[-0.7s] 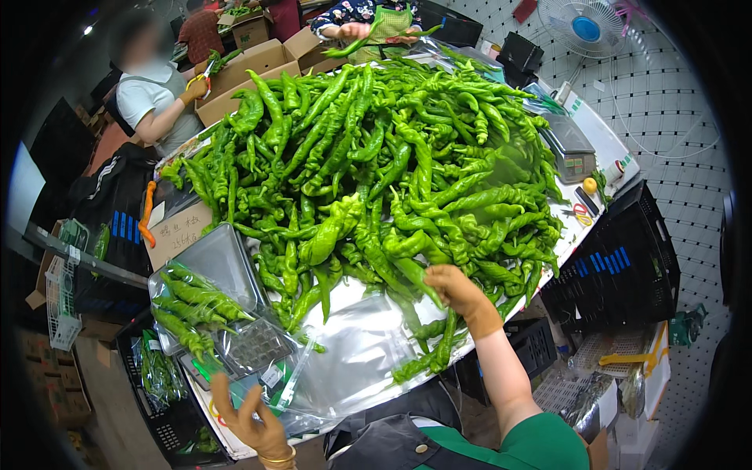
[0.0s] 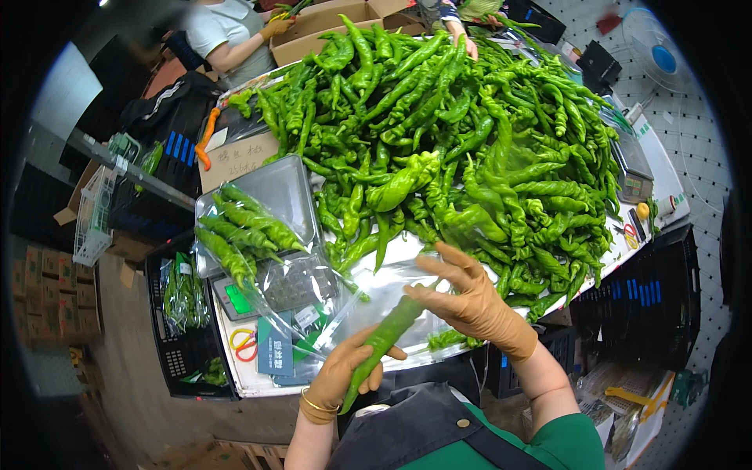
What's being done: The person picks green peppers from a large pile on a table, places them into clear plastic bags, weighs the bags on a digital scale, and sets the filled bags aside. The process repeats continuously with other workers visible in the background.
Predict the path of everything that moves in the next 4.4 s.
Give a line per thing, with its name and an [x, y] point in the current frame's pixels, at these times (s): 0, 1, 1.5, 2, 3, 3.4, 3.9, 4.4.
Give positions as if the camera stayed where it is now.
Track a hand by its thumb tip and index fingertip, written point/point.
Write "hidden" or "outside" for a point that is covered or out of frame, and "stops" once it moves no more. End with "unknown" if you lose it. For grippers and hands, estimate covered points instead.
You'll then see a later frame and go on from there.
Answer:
long green pepper: [385, 336] [331, 315] [443, 244] [394, 287] [361, 338] [256, 228] hidden hidden
left hand: [370, 345]/[389, 323] [293, 320]/[273, 273] [289, 336]/[311, 317] [274, 342]/[284, 316] [291, 336]/[288, 294] [298, 339]/[294, 297] [302, 340]/[323, 341] [307, 339]/[325, 345]
right hand: [436, 301]/[412, 284] [362, 324]/[352, 319] [479, 282]/[450, 290] [439, 296]/[412, 309] [410, 344]/[400, 350] [273, 272]/[273, 231] [323, 349]/[318, 345] [327, 349]/[328, 342]

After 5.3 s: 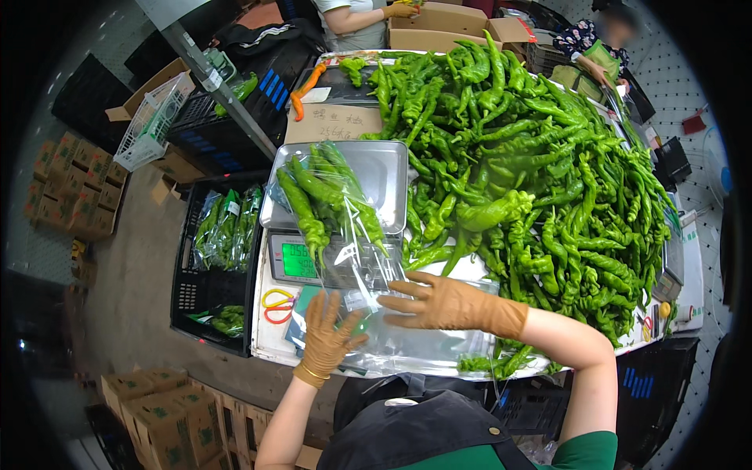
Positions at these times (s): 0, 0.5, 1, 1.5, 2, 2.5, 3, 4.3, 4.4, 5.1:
clear plastic bag of green peppers: [335, 214] [321, 195] [327, 246] [319, 269] [381, 295] [342, 318] [203, 277] [225, 307] stops
empty clear plastic bag: [435, 335] [435, 335] [435, 335] [435, 335] [435, 335] [435, 335] [435, 335] [436, 321] [446, 319] [608, 346]
left hand: [357, 332]/[356, 309] [281, 243]/[287, 251] [319, 299]/[323, 275] [324, 348]/[314, 303] [322, 302]/[343, 286] [299, 323]/[316, 313] [186, 294]/[178, 279] [420, 346]/[421, 338] [421, 345]/[421, 338] [436, 343]/[432, 339]
right hand: [425, 316]/[402, 314] [375, 184]/[378, 187] [374, 260]/[375, 244] [415, 283]/[401, 246] [424, 279]/[387, 277] [379, 289]/[364, 281] [425, 310]/[424, 300] [424, 340]/[426, 333] [429, 341]/[430, 334] [516, 305]/[499, 295]

